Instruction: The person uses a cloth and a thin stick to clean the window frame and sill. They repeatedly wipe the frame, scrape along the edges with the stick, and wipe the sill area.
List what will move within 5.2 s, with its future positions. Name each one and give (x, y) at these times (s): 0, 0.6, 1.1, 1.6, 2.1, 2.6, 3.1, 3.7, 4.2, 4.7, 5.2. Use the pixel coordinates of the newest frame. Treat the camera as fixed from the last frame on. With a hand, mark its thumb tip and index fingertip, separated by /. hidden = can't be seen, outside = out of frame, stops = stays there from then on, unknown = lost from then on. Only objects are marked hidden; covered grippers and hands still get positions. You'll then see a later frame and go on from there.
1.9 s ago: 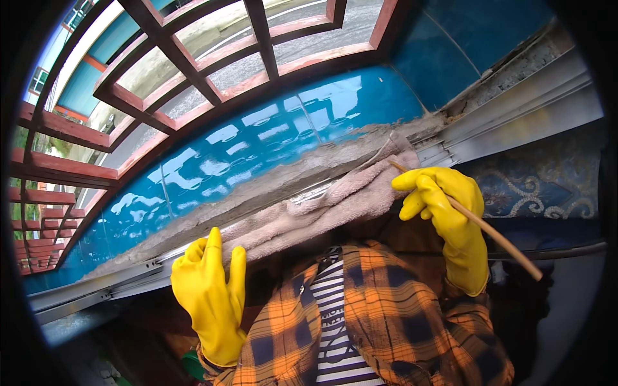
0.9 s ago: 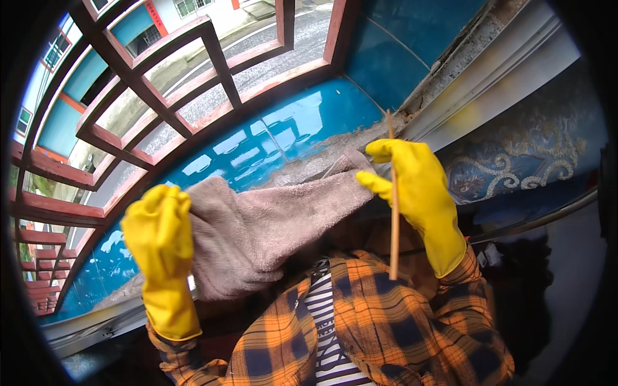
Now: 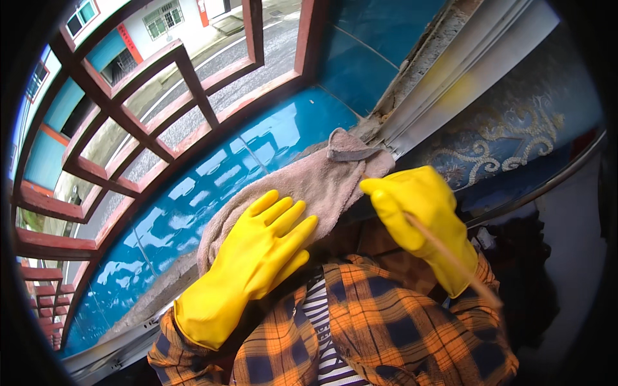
pinkish-grey cleaning cloth: (299, 190) (301, 190) (280, 207) (285, 205) (283, 208) (295, 199) (291, 199) (283, 212) (283, 215) (267, 224) (273, 222)
thin wooden stick: (439, 247) (396, 198) (376, 240) (372, 228) (379, 247) (409, 198) (402, 192) (424, 132) (410, 99) (373, 144) (377, 151)
left hand: (303, 257)/(314, 220) (298, 259)/(307, 224) (251, 253)/(248, 233) (258, 255)/(258, 233) (260, 259)/(255, 234) (258, 261)/(258, 238) (255, 259)/(257, 237) (226, 267)/(230, 237) (227, 265)/(233, 231) (227, 259)/(236, 231) (229, 251)/(234, 228)
right hand: (378, 193)/(375, 180) (374, 159)/(379, 159) (337, 201)/(341, 199) (342, 185)/(346, 185) (346, 191)/(351, 188) (379, 155)/(379, 157) (365, 154)/(366, 158) (373, 138)/(365, 153) (367, 124)/(361, 142) (334, 156)/(330, 185) (375, 165)/(354, 149)

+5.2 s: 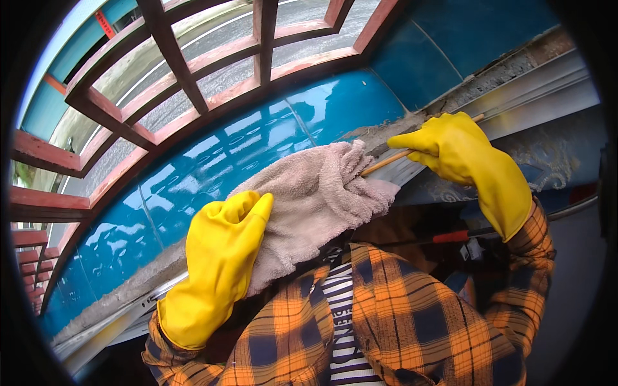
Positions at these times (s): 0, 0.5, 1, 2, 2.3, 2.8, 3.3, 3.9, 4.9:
pinkish-grey cleaning cloth: (311, 200) (303, 208) (298, 222) (321, 282) (295, 309) (281, 322) (274, 335) (279, 359) (255, 326)
thin wooden stick: (420, 148) (425, 158) (342, 191) (361, 250) (365, 245) (373, 244) (406, 220) (258, 299) (299, 294)
left hand: (259, 227)/(271, 202) (253, 232)/(270, 189) (258, 228)/(277, 183) (293, 319)/(288, 309) (277, 345)/(256, 334) (262, 372)/(242, 362) (247, 351)/(233, 342) (289, 385)/outside (298, 327)/(284, 311)
right hand: (416, 160)/(398, 140) (409, 167)/(403, 154) (344, 194)/(348, 192) (369, 256)/(363, 246) (373, 252)/(369, 248) (391, 248)/(383, 251) (424, 234)/(416, 227) (296, 322)/(274, 304) (309, 303)/(291, 293)

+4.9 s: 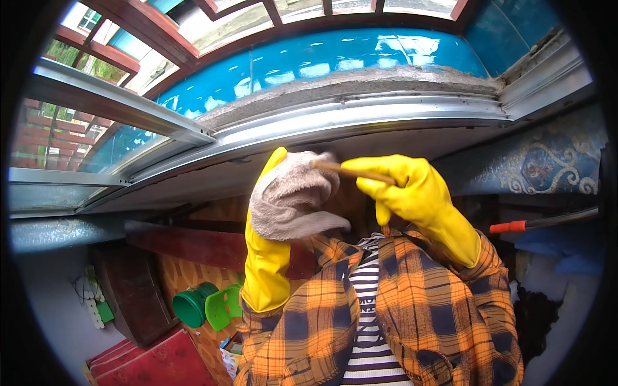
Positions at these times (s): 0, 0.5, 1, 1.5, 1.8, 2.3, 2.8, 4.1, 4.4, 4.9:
pinkish-grey cleaning cloth: (295, 196) (300, 231) (368, 208) (399, 173) (435, 129) (447, 153) (365, 166) (450, 101) (445, 107) (438, 131)
thin wooden stick: (355, 173) (307, 162) (465, 132) (495, 64) (516, 43) (555, 76) (408, 179) (550, 148) (546, 136) (543, 113)
left hand: (335, 221)/(331, 191) (274, 204)/(280, 181) (312, 222)/(338, 197) (358, 163)/(356, 146) (370, 170)/(365, 151) (380, 151)/(388, 133) (347, 163)/(335, 114) (387, 95)/(385, 73) (385, 100)/(394, 78) (349, 132)/(338, 101)
right hand: (362, 185)/(348, 171) (332, 204)/(316, 196) (419, 181)/(423, 187) (437, 146)/(431, 162) (465, 112)/(457, 120) (499, 130)/(486, 131) (419, 201)/(419, 199) (542, 143)/(543, 142) (537, 143)/(537, 137) (522, 109)/(537, 120)

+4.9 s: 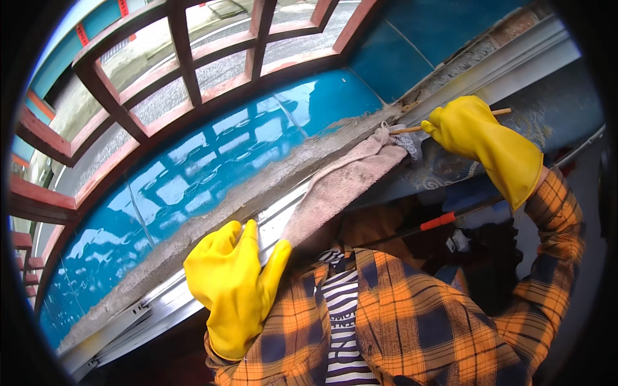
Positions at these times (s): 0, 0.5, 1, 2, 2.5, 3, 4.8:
pinkish-grey cleaning cloth: (346, 181) (357, 175) (324, 197) (265, 229) (271, 225) (256, 242) (294, 281)
thin wooden stick: (449, 122) (392, 144) (337, 164) (349, 154) (342, 162) (268, 210) (348, 238)
left hand: (274, 247)/(248, 222) (294, 273)/(280, 255) (332, 244)/(311, 229) (219, 254)/(205, 248) (234, 254)/(214, 238) (234, 250)/(224, 255) (247, 315)/(240, 297)
right hand: (427, 127)/(443, 129) (388, 145)/(398, 142) (349, 156)/(371, 166) (343, 155)/(359, 160) (350, 156)/(366, 160) (277, 201)/(308, 204) (358, 226)/(371, 232)

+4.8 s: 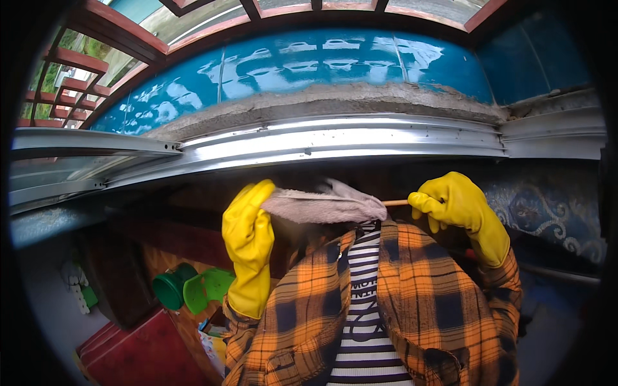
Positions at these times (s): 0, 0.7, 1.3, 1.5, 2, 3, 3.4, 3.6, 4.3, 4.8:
pinkish-grey cleaning cloth: (323, 206) (261, 206) (216, 226) (182, 231) (167, 225) (246, 123) (240, 118) (245, 107) (254, 131) (282, 112)
thin wooden stick: (398, 203) (343, 209) (245, 233) (226, 232) (212, 173) (290, 89) (282, 92) (330, 105) (257, 122) (375, 111)
left hand: (262, 209)/(266, 189) (217, 207)/(222, 190) (180, 244)/(179, 215) (141, 256)/(143, 222) (109, 259)/(105, 221) (195, 137)/(186, 120) (219, 144)/(222, 127) (273, 151)/(275, 131) (227, 133)/(212, 120) (324, 124)/(322, 117)
right hand: (413, 196)/(421, 213) (379, 202)/(383, 205) (294, 198)/(273, 148) (264, 215)/(251, 140) (255, 213)/(240, 173) (318, 74)/(289, 81) (325, 59)/(279, 99) (405, 72)/(372, 87) (286, 133)/(283, 120) (367, 125)/(358, 110)

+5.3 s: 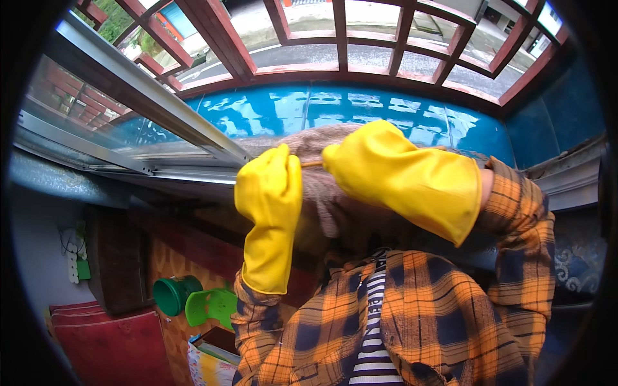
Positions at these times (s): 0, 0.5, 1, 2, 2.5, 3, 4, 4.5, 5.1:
pinkish-grey cleaning cloth: (323, 169) (349, 155) (346, 172) (338, 170) (338, 170) (323, 175) (335, 173) (323, 175) (335, 175)
thin wooden stick: (317, 163) (372, 162) (350, 162) (341, 161) (334, 158) (308, 153) (331, 158) (318, 157) (332, 165)
left hand: (293, 157)/(285, 147) (356, 166)/(350, 159) (331, 170)/(327, 148) (284, 175)/(275, 182) (283, 173)/(272, 181) (259, 158)/(252, 158) (307, 172)/(301, 166) (303, 173)/(298, 168) (311, 172)/(306, 169)
right hand: (342, 172)/(343, 163) (345, 170)/(343, 157) (369, 164)/(360, 143) (423, 164)/(391, 146) (424, 153)/(384, 139) (390, 148)/(350, 137) (405, 189)/(356, 154) (406, 204)/(348, 142) (422, 234)/(363, 161)

